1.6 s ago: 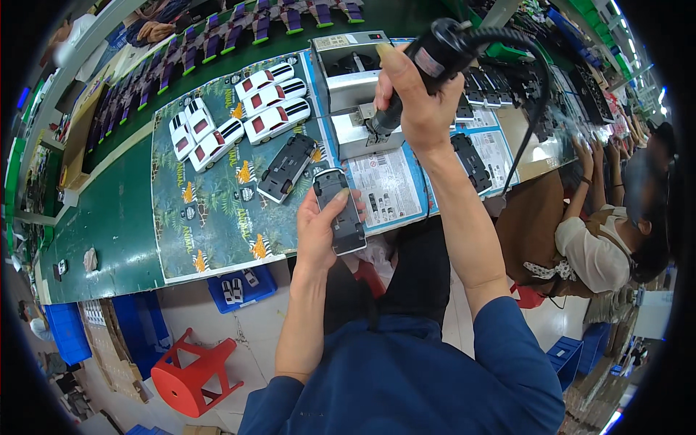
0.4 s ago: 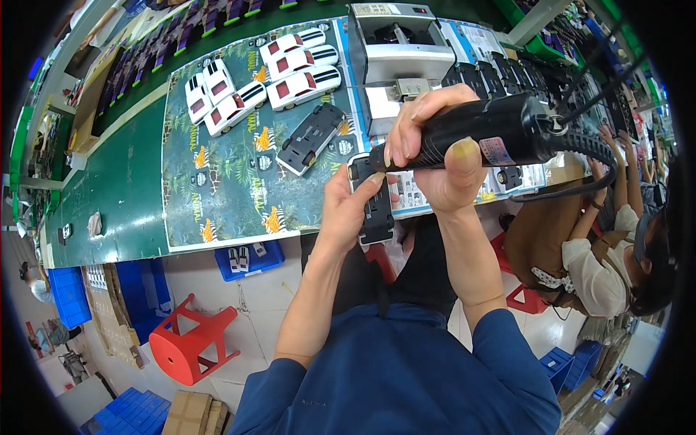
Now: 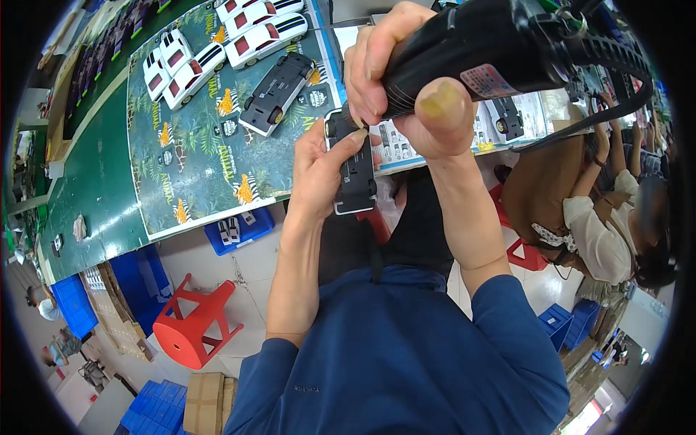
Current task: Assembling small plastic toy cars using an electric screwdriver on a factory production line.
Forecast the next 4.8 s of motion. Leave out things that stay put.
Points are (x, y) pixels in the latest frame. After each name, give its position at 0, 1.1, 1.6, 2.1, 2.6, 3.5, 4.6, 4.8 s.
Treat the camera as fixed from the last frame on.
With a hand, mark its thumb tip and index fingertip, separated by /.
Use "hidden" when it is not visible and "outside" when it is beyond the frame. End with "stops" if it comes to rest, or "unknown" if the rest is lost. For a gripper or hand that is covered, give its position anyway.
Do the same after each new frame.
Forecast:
black electric screwdriver: (462, 60) outside (485, 30) (522, 141) (522, 125) (496, 208) (615, 281) (621, 267)
white toy car with black chassis: (351, 161) (361, 193) (337, 182) (339, 190) (349, 199) (126, 192) (33, 250) (33, 250)
left hand: (361, 134)/(361, 121) (356, 168)/(351, 119) (350, 157)/(340, 109) (354, 150)/(340, 103) (357, 138)/(357, 102) (190, 174)/(165, 140) (498, 102)/(472, 74) (498, 118)/(470, 85)
right hand: (346, 105)/(354, 68) outside outside (586, 175)/(453, 121) (560, 222)/(419, 147) (566, 282)/(486, 182) (616, 337)/(604, 292) (623, 325)/(611, 276)

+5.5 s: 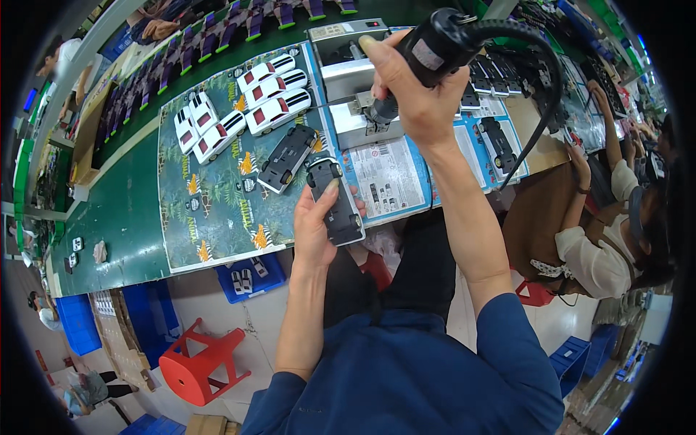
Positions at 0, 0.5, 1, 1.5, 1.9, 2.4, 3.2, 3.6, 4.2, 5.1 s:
black electric screwdriver: (424, 60) (433, 99) (404, 129) (396, 138) (414, 144) (425, 73) (430, 171) (419, 168) (420, 201) (460, 232)
white toy car with black chassis: (335, 202) (345, 198) (345, 205) (341, 208) (340, 208) (335, 199) (327, 197) (327, 196) (278, 220) (80, 256)
left hand: (333, 187)/(338, 180) (348, 178)/(353, 173) (359, 184)/(358, 174) (358, 188)/(360, 180) (354, 187)/(356, 179) (358, 205)/(348, 172) (352, 198)/(341, 164) (341, 180)/(346, 166) (338, 183)/(347, 177) (201, 233)/(172, 210)
right hand: (367, 54)/(375, 55) (417, 63)/(407, 71) (356, 124)/(366, 114) (331, 158)/(343, 149) (339, 161)/(353, 151) (384, 53)/(388, 60) (407, 178)/(388, 164) (353, 202)/(367, 188) (389, 237)/(381, 199) (488, 264)/(453, 222)

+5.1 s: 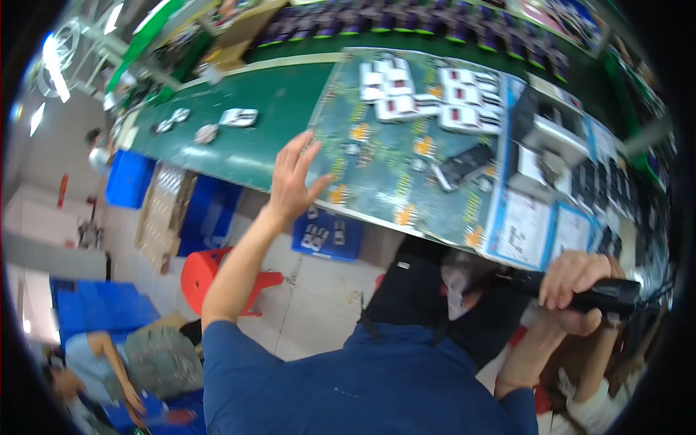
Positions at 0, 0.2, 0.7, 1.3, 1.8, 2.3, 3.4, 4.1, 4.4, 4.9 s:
black electric screwdriver: (582, 291) (590, 316) (595, 313) (563, 280) (572, 279) (573, 286) (574, 243) (544, 243) (542, 248) (542, 252)
white toy car with black chassis: (239, 116) (239, 116) (217, 128) (281, 131) (223, 125) (235, 127) (408, 220) (438, 206) (466, 221) (468, 220)
left hand: (329, 183)/(316, 147) (447, 246)/(455, 232) (229, 147)/(220, 126) (280, 158)/(293, 133) (233, 157)/(225, 140) (230, 137)/(239, 121) (384, 206)/(430, 185) (397, 205)/(445, 149) (435, 228)/(474, 155) (428, 244)/(468, 158)
right hand: (589, 321)/(580, 283) (585, 366)/(584, 320) (595, 346)/(593, 309) (583, 305)/(569, 274) (587, 299)/(575, 274) (587, 307)/(576, 281) (549, 237)/(563, 201) (475, 258)/(515, 211) (473, 259)/(524, 217) (479, 258)/(520, 220)

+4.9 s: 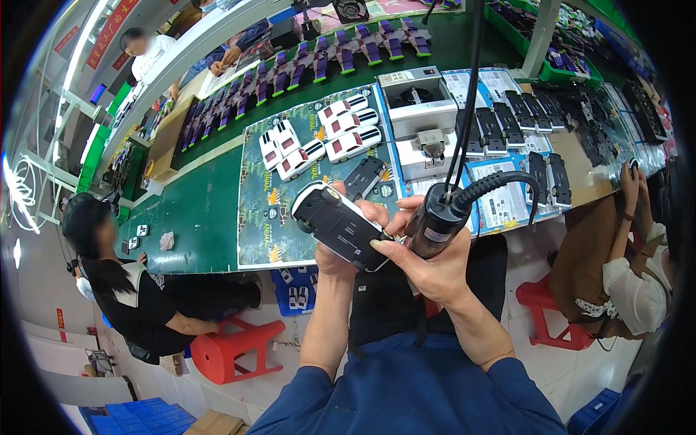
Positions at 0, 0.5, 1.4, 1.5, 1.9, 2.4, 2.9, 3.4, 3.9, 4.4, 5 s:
black electric screwdriver: (438, 221) (433, 183) (436, 178) (431, 176) (429, 178) (463, 212) (455, 208) (492, 211) (482, 208) (494, 210) (506, 220)
white toy car with black chassis: (341, 226) (371, 241) (383, 240) (384, 240) (377, 235) (375, 231) (372, 231) (268, 212) (193, 222) (191, 220) (240, 170)
left hand: (318, 256)/(334, 179) (354, 251)/(382, 195) (360, 248)/(398, 210) (360, 246)/(397, 210) (353, 239)/(388, 199) (346, 230)/(385, 197) (345, 228)/(384, 197) (272, 224)/(273, 201) (212, 244)/(196, 226) (194, 227)/(195, 214) (243, 165)/(233, 166)
right hand: (377, 251)/(400, 204) (379, 212)/(396, 179) (390, 210)/(401, 190) (387, 211)/(399, 190) (390, 226)/(399, 199) (414, 241)/(408, 196) (410, 236)/(402, 191) (444, 231)/(445, 191) (458, 218)/(460, 176) (468, 222)/(472, 185) (481, 232)/(486, 195)

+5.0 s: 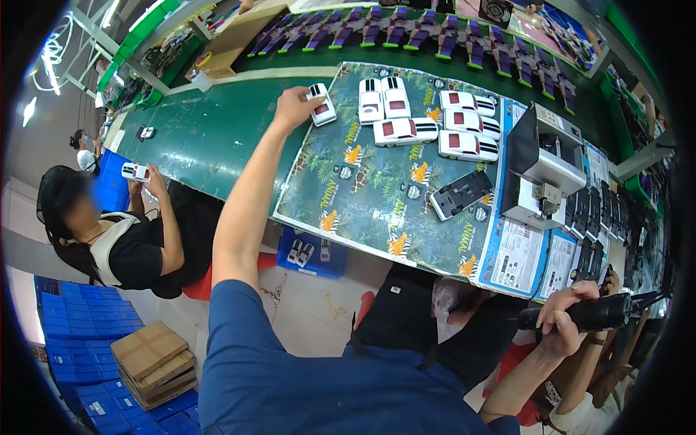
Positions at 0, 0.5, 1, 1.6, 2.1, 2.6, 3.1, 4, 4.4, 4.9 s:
black electric screwdriver: (582, 315) (592, 332) (604, 382) (602, 384) (612, 356) (615, 218) (608, 210) (583, 251) (558, 245) (568, 254)
white toy car with black chassis: (320, 104) (366, 94) stops
white toy car with black chassis: (584, 261) (584, 261) (584, 261) (582, 266) (543, 285) (475, 276) (480, 258) (482, 263) (483, 277) (493, 273)
left hand: (324, 100)/(309, 95) (347, 94)/(337, 80) (565, 277)/(570, 265) (577, 282)/(570, 261) (546, 305)/(547, 271) (483, 264)/(489, 258) (490, 248)/(492, 241) (494, 251)/(496, 238) (501, 259)/(500, 252) (510, 263)/(511, 254)
right hand: (561, 315)/(577, 284) (569, 334)/(586, 298) (580, 394)/(606, 358) (598, 396)/(611, 356) (623, 370)/(629, 343) (601, 184)/(606, 184) (590, 193)/(592, 185) (577, 228)/(572, 232) (550, 233)/(555, 237) (566, 247)/(567, 249)

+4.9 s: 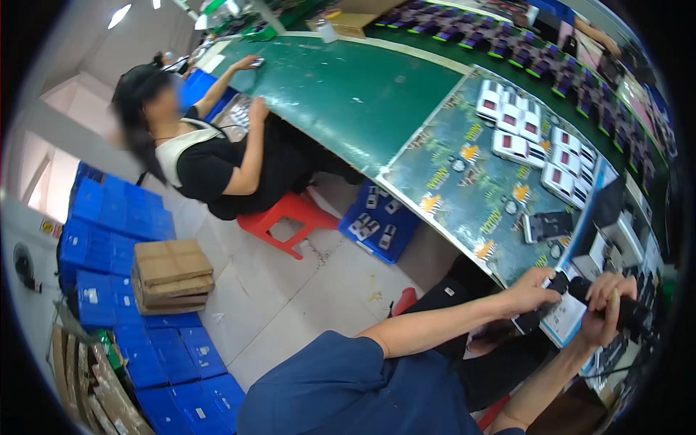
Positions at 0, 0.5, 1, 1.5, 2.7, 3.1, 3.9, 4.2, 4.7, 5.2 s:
black electric screwdriver: (611, 302) (612, 238) (654, 298) (650, 267) (611, 313) (609, 316) (601, 338) (603, 349) (606, 375) (628, 355)
white toy car with black chassis: (541, 303) (538, 284) (555, 275) (572, 281) (567, 282) (568, 281) (407, 137) (346, 90) stops
white toy car with black chassis: (548, 226) (548, 226) (548, 226) (548, 226) (548, 226) (548, 226) (548, 226) (548, 226) (540, 221) (536, 253)
left hand: (558, 299)/(561, 291) (544, 290)/(556, 266) (531, 287)/(542, 257) (535, 287)/(546, 264) (544, 267)/(549, 257) (544, 267)/(551, 263) (376, 129)/(400, 125) (437, 181)/(445, 160) (541, 213)/(526, 191) (534, 246)/(534, 239)
right hand: (612, 294)/(611, 298) (645, 233)/(637, 232) unknown

